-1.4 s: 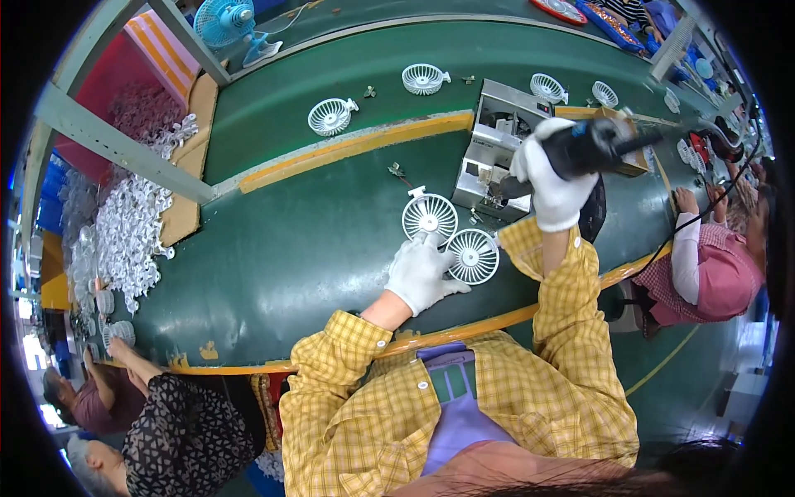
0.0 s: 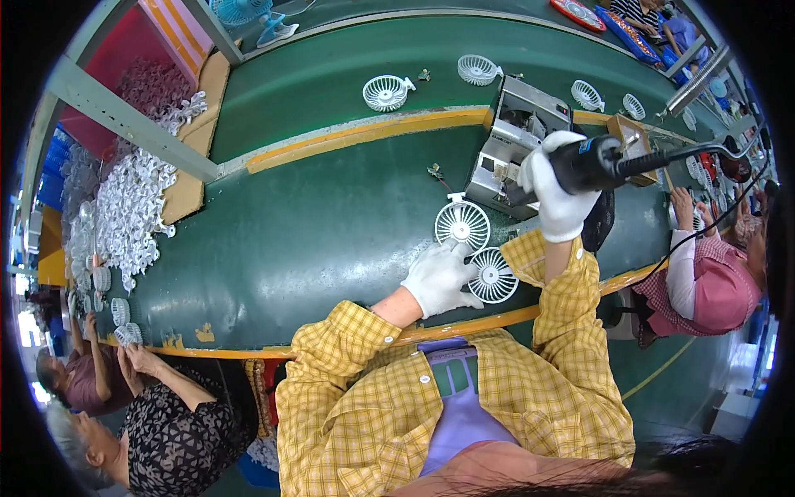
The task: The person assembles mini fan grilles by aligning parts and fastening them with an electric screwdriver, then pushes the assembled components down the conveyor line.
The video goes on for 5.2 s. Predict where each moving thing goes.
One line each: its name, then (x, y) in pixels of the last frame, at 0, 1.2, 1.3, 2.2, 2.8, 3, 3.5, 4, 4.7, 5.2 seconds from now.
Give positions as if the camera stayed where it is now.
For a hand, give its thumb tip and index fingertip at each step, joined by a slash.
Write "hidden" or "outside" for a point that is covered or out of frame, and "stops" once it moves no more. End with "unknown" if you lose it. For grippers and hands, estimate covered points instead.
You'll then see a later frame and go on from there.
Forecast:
black electric screwdriver: (581, 166) (557, 171) (547, 176) (561, 185) (500, 181) (511, 151) stops
white round fan grille: (462, 229) (459, 228) (458, 228) (310, 295) (196, 176) stops
white round fan grille: (492, 275) (491, 276) (490, 275) (399, 293) (253, 116) stops
left hand: (475, 304)/(467, 277) (478, 304)/(470, 276) (479, 304)/(471, 276) (426, 258)/(420, 236) (392, 195)/(379, 173) stops
right hand: (529, 158)/(547, 143) (506, 172)/(520, 155) (496, 182)/(510, 162) (538, 177)/(531, 141) (436, 214)/(442, 220) (442, 196)/(451, 220) (450, 180)/(442, 210) stops

